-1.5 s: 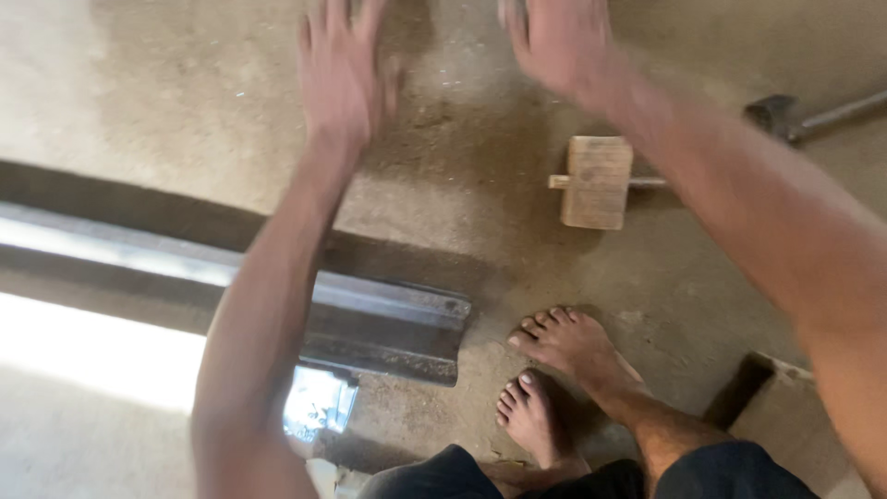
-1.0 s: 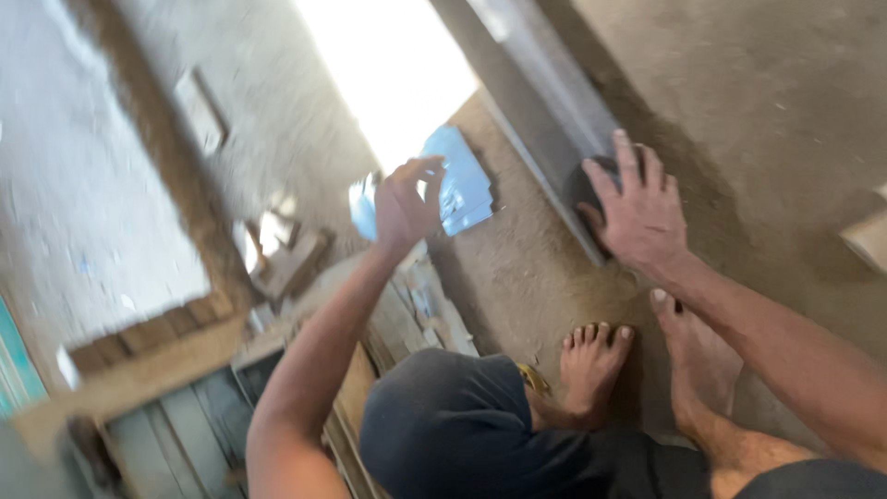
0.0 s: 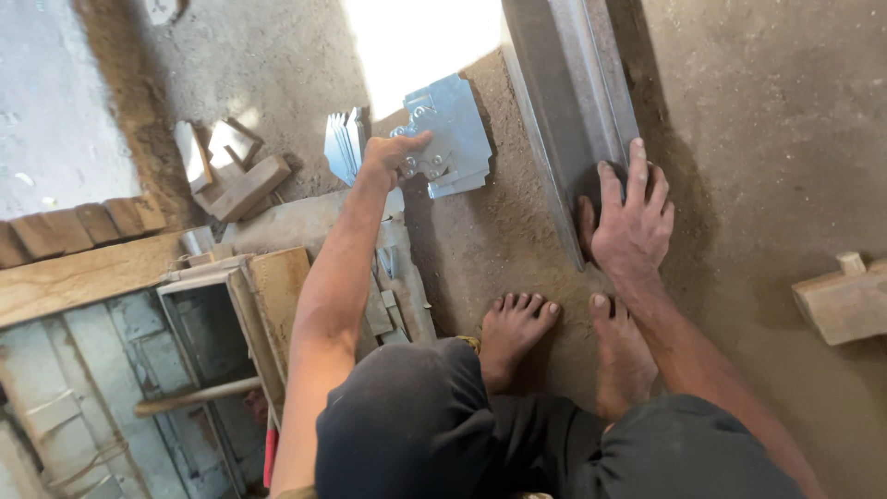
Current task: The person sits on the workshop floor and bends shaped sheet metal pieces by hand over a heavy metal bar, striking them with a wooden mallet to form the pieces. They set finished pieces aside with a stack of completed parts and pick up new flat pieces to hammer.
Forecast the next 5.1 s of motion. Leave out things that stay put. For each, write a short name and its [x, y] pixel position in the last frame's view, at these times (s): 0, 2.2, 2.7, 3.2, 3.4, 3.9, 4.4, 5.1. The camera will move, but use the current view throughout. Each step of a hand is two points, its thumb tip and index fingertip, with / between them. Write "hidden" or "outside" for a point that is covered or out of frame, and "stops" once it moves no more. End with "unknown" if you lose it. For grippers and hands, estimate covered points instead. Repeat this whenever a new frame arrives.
wooden mallet: [844, 304] [844, 304] [844, 304] [844, 304] [844, 304] [844, 304] [844, 304] [782, 127]
shaped sheet metal plate: [449, 132] [468, 120] [459, 118] [434, 111] [414, 121] [554, 149] [576, 128] [580, 124]
left hand: [432, 132]/[418, 143] [479, 128]/[453, 75] [478, 128]/[451, 67] [469, 127]/[460, 77] [472, 123]/[465, 97] [516, 131]/[500, 94] [555, 129]/[557, 125] [560, 124]/[560, 124]

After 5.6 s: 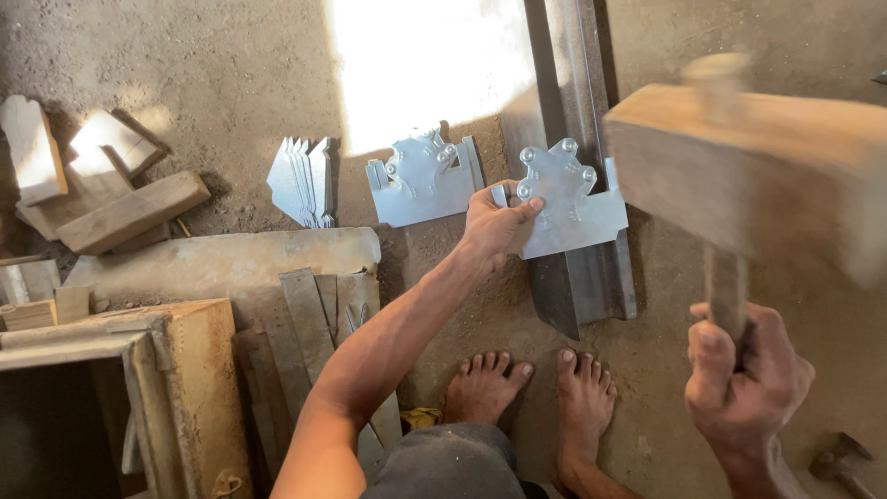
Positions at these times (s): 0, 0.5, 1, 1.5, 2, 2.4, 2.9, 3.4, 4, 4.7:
wooden mallet: [748, 173] [601, 147] [691, 108] [685, 220] [693, 233] [697, 235] [681, 229] [615, 241] [672, 297] [680, 127]
left hand: [540, 200]/[535, 199] [541, 195]/[538, 189] [537, 194]/[532, 188] [528, 209]/[524, 190] [524, 209]/[521, 193] [529, 208]/[521, 186] [532, 212]/[525, 193] [533, 207]/[529, 189] [533, 210]/[527, 195] [532, 210]/[524, 195]
right hand: [698, 314]/[693, 313] [637, 258]/[660, 255] [677, 255]/[692, 261] [668, 337]/[673, 359] [676, 349]/[682, 370] [676, 352]/[682, 374] [673, 345]/[684, 366] [656, 340]/[675, 347] [658, 336]/[677, 353] [672, 297]/[681, 307]

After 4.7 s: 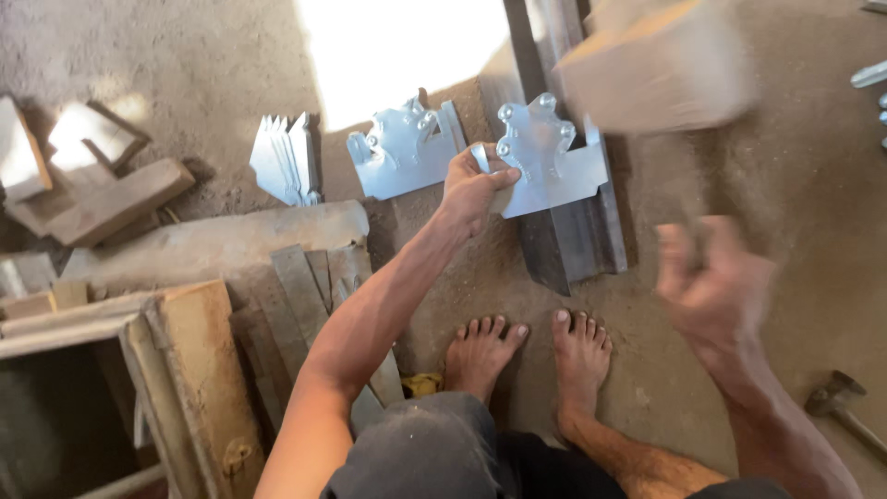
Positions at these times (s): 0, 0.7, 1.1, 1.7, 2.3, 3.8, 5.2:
wooden mallet: [658, 69] [800, 70] [608, 89] [702, 247] [668, 244] [738, 209] [785, 86]
shaped sheet metal plate: [543, 161] [544, 162] [544, 164] [466, 258] stops
shaped sheet metal plate: [405, 152] [405, 152] [405, 152] [405, 152] [413, 154] [546, 174] [549, 172]
left hand: [516, 172]/[507, 157] [516, 174]/[508, 158] [515, 170]/[508, 154] [426, 255]/[396, 211] [403, 170]/[380, 113] [522, 171]/[513, 159] [524, 166]/[512, 159]
right hand: [658, 247]/[668, 258] [644, 218]/[661, 214] [629, 202]/[664, 207] [704, 307]/[732, 300] [685, 265]/[693, 263] [700, 317]/[702, 322] [724, 275]/[696, 268]

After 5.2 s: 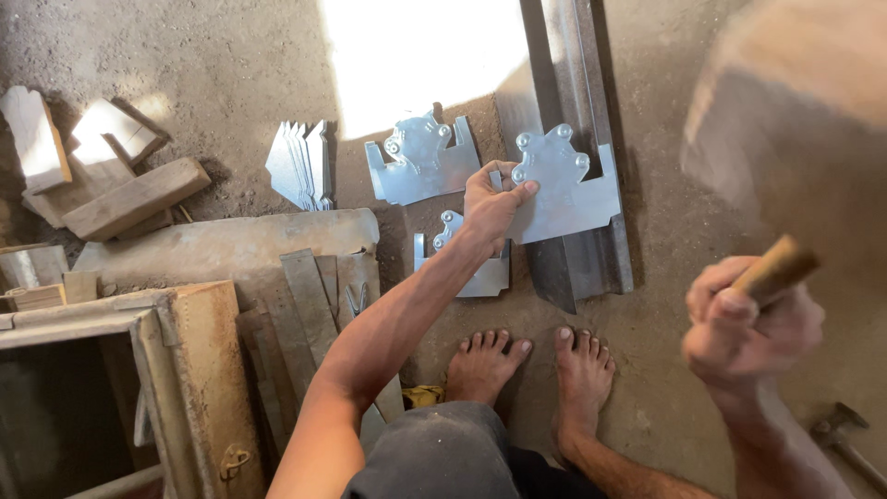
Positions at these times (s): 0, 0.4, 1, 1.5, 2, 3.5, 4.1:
wooden mallet: [797, 118] [795, 140] [700, 171] [677, 187] [591, 217] [770, 233] [714, 185]
left hand: [535, 182]/[524, 175] [535, 179]/[525, 173] [531, 188]/[523, 168] [530, 198]/[521, 177] stops
right hand: [734, 297]/[705, 290] [686, 256]/[693, 258] [675, 291]/[684, 317] [667, 306]/[675, 328] [660, 313]/[673, 311] [676, 282]/[690, 284] [658, 237]/[675, 255]

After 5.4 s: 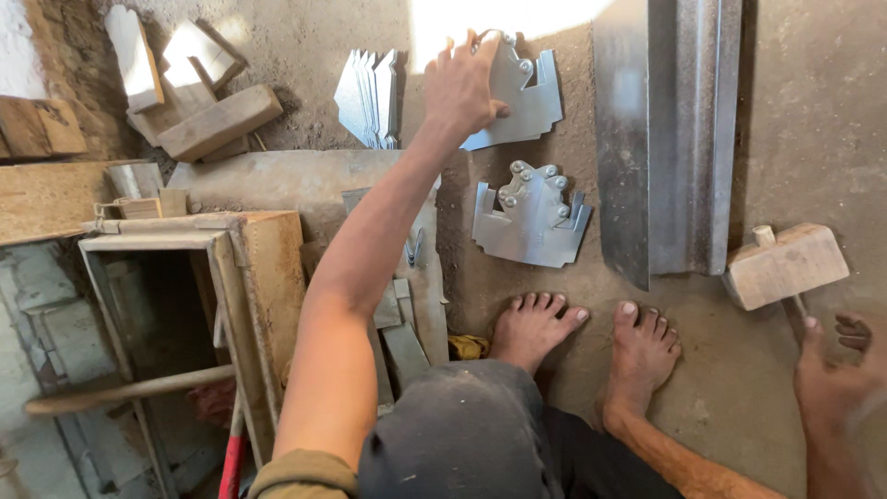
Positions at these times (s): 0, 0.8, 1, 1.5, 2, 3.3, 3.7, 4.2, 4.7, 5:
wooden mallet: [786, 266] [786, 266] [786, 266] [790, 275] [812, 122] [716, 65] outside outside [780, 180] outside
shaped sheet metal plate: [513, 97] [678, 190] [645, 168] [658, 157] [662, 151] [663, 154] [662, 145] [656, 149] stops
left hand: [506, 116]/[493, 29] [647, 186]/[645, 170] [602, 145]/[575, 96] [625, 155]/[624, 145] [630, 146]/[625, 139] [630, 145]/[628, 133] [628, 143]/[626, 133] [626, 146]/[620, 125] [617, 156]/[614, 134] [616, 157]/[614, 138]
right hand: [815, 333]/[833, 328] [679, 215]/[691, 179] [674, 176]/[684, 149] [791, 350]/[828, 356] [777, 274]/[782, 284] [773, 231]/[791, 245] [797, 212]/[816, 230] [792, 285]/[790, 290] [737, 306]/[747, 321] outside/[868, 385]

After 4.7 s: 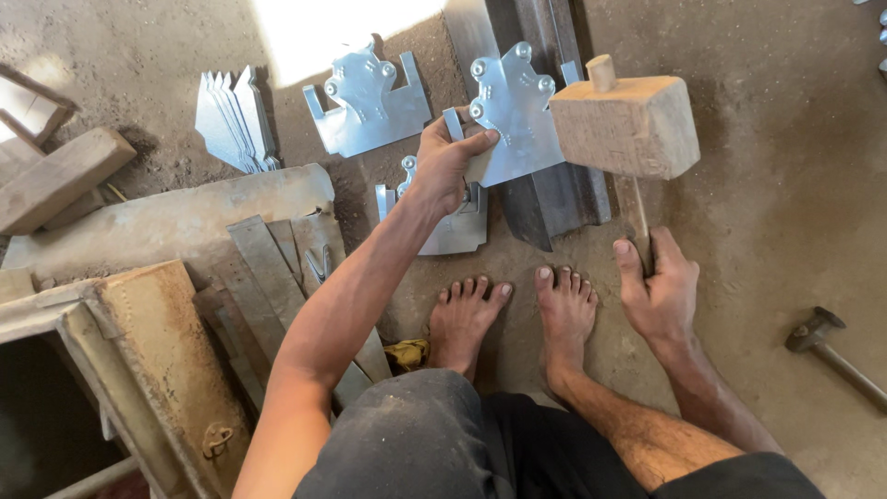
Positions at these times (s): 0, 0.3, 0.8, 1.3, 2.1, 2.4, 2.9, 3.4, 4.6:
wooden mallet: [625, 126] [815, 140] [596, 186] [778, 111] [630, 15] [644, 2] [553, 33] [679, 2] [635, 98]
shaped sheet metal plate: [520, 121] [524, 120] [523, 114] [524, 120] [523, 118] [524, 117] [525, 122] [516, 122] [432, 215]
left hand: [493, 133]/[487, 113] [494, 134]/[488, 117] [493, 133]/[485, 117] [494, 134]/[488, 119] [493, 134]/[485, 114] [495, 132]/[485, 114] [498, 131]/[487, 115] [488, 137]/[474, 117] [380, 128]/[342, 39]
right hand: [624, 244]/[635, 255] [749, 311]/[727, 282] [617, 258]/[643, 254] [665, 227]/[664, 231] [628, 175]/[650, 180] [635, 159]/[659, 170] [600, 157]/[641, 163] [671, 148]/[682, 168] [479, 74]/[479, 39]

